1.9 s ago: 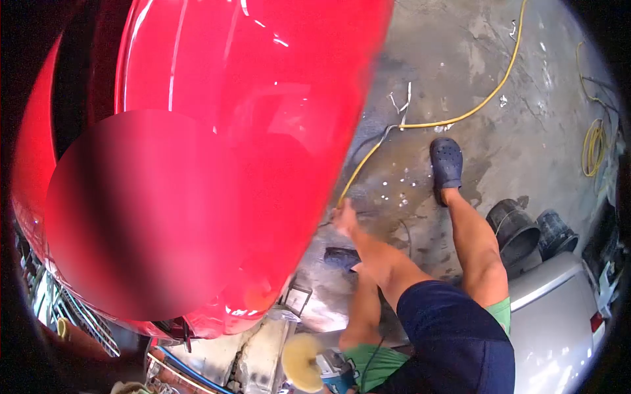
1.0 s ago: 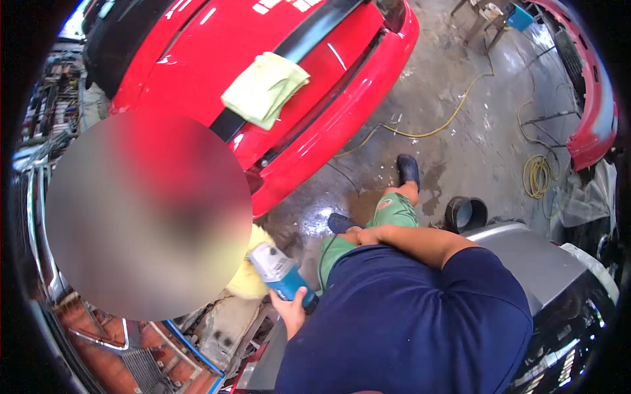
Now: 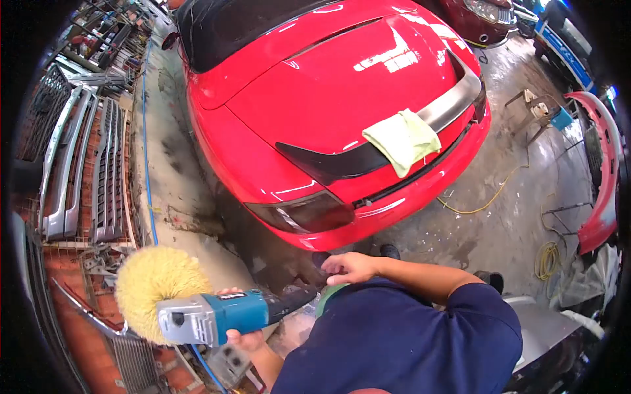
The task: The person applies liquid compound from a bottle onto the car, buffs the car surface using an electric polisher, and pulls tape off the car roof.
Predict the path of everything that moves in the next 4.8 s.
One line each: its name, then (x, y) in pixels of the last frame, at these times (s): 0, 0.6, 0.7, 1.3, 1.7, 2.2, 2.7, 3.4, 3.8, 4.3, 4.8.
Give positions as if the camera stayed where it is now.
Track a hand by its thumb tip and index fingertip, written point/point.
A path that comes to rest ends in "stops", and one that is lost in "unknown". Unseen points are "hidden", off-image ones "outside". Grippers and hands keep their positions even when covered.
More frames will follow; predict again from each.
blue electric polisher with yellow wool pad: (217, 315) (211, 207) (212, 204) (211, 165) (200, 141) (230, 87) (226, 71) (209, 72) (213, 74) (218, 72) (238, 65)
left hand: (230, 333)/(215, 293) (212, 206)/(210, 199) (214, 202)/(210, 195) (205, 156)/(208, 155) (194, 134)/(198, 134) (222, 84)/(231, 86) (211, 79)/(241, 73) (210, 74)/(211, 72) (209, 76)/(216, 68) (214, 73)/(220, 67) (223, 65)/(252, 61)
right hand: (330, 284)/(325, 272) (252, 259)/(258, 253) (251, 255)/(257, 249) (220, 213)/(230, 208) (205, 181)/(214, 185) (219, 128)/(225, 137) (268, 70)/(267, 83) (312, 46)/(314, 41) (301, 57)/(303, 53) (310, 52)/(311, 47) (232, 86)/(238, 92)

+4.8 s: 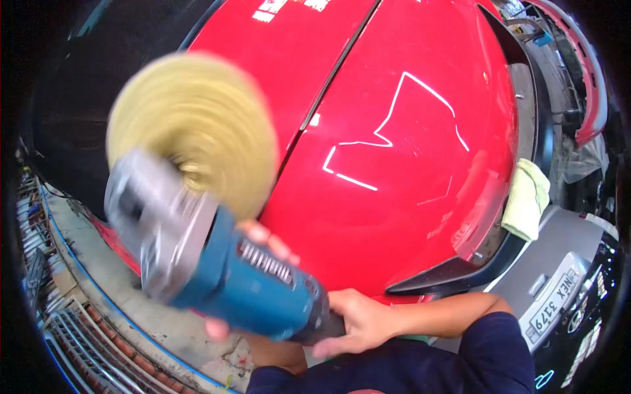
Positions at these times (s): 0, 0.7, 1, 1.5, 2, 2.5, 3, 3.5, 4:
blue electric polisher with yellow wool pad: (217, 256) (335, 119) (389, 95) (344, 105) (434, 10) (421, 30) (452, 8) (123, 339) (112, 295)
left hand: (211, 336)/(246, 213) (289, 71)/(308, 74) (332, 22)/(364, 42) (265, 83)/(311, 71) outside outside/(392, 26) outside/(431, 3) (115, 356)/(68, 272) (123, 311)/(93, 274)
right hand: (316, 355)/(296, 312) (423, 260)/(341, 286) (472, 198)/(345, 244) (418, 248)/(363, 279) (495, 75)/(399, 121) (474, 135)/(403, 200) (498, 75)/(418, 111) (317, 46)/(312, 43) outside

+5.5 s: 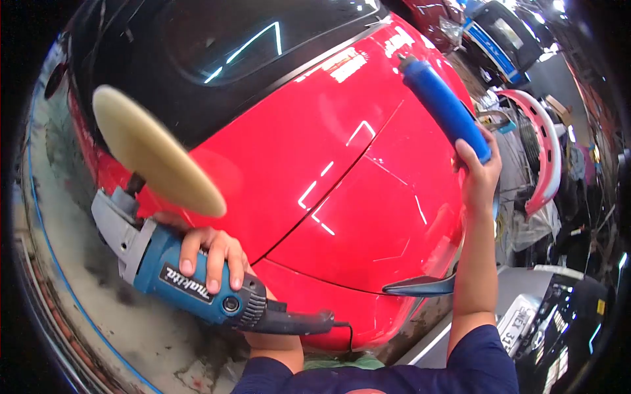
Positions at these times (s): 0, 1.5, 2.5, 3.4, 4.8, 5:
blue electric polisher with yellow wool pad: (177, 264) outside (178, 379) (174, 384) (106, 335) (112, 337)
blue compound bottle: (446, 108) (392, 185) (444, 285) (381, 247) (121, 208) (166, 251)
left hand: (174, 281)/(182, 271) outside/(229, 373) outside/(176, 354) outside/(167, 361) (106, 343)/(106, 320) (111, 346)/(112, 321)
right hand: (461, 141)/(471, 126) (395, 190)/(414, 172) (421, 282)/(434, 274) (372, 262)/(379, 233) (113, 190)/(126, 201) (162, 226)/(167, 234)

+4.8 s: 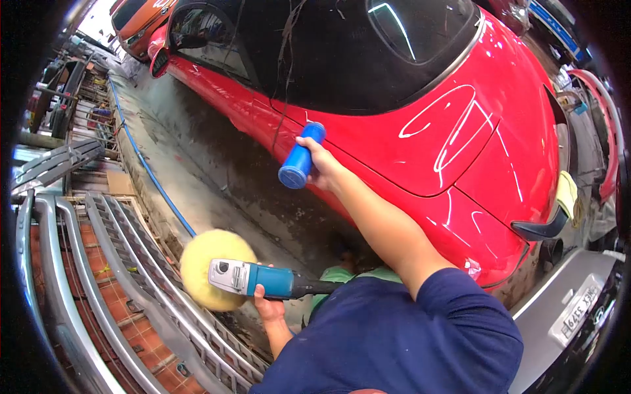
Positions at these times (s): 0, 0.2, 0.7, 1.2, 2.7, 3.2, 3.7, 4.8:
blue electric polisher with yellow wool pad: (256, 280) (270, 278) (285, 250) (245, 223) (438, 181) (406, 155) (404, 194) (422, 201)
blue compound bottle: (302, 156) (367, 182) (457, 115) (450, 34) stops
bunch of gray tape strips: (287, 49) (287, 49) (287, 49) (287, 49) (296, 33) (273, 32) (292, 6) outside
left hand: (260, 286)/(256, 266) (273, 285)/(271, 263) (288, 256)/(288, 239) (246, 226)/(252, 216) (297, 83)/(278, 64) (255, 57)/(248, 60) (268, 30)/(248, 35) (151, 28)/(148, 37)
right hand: (297, 139)/(299, 152) (370, 161)/(358, 174) (441, 128)/(450, 104) (437, 32)/(460, 27) (381, 253)/(395, 223) (337, 208)/(362, 187) (332, 232)/(368, 213) (351, 250)/(377, 228)

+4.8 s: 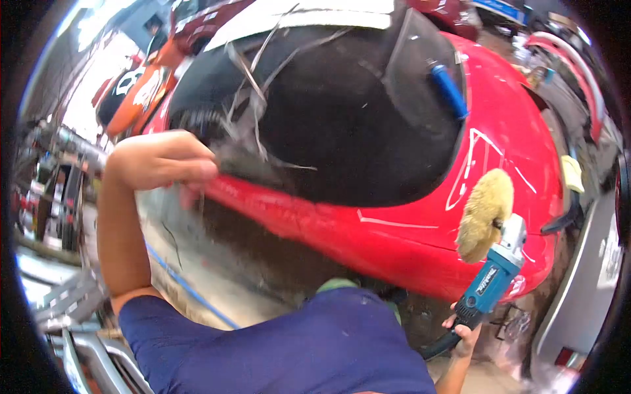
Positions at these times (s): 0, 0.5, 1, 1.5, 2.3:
blue electric polisher with yellow wool pad: (495, 270) (492, 278) (489, 273) (492, 253) (573, 245)
bunch of gray tape strips: (251, 98) (313, 58) (300, 40) (366, 48) hidden
left hand: (209, 177)/(200, 183) (304, 32)/(274, 16) outside (455, 276)/(457, 264) (582, 284)/(585, 193)
right hand: (459, 326)/(466, 300) (451, 331)/(461, 309) (450, 329)/(459, 308) (472, 315)/(484, 285) (512, 341)/(512, 340)

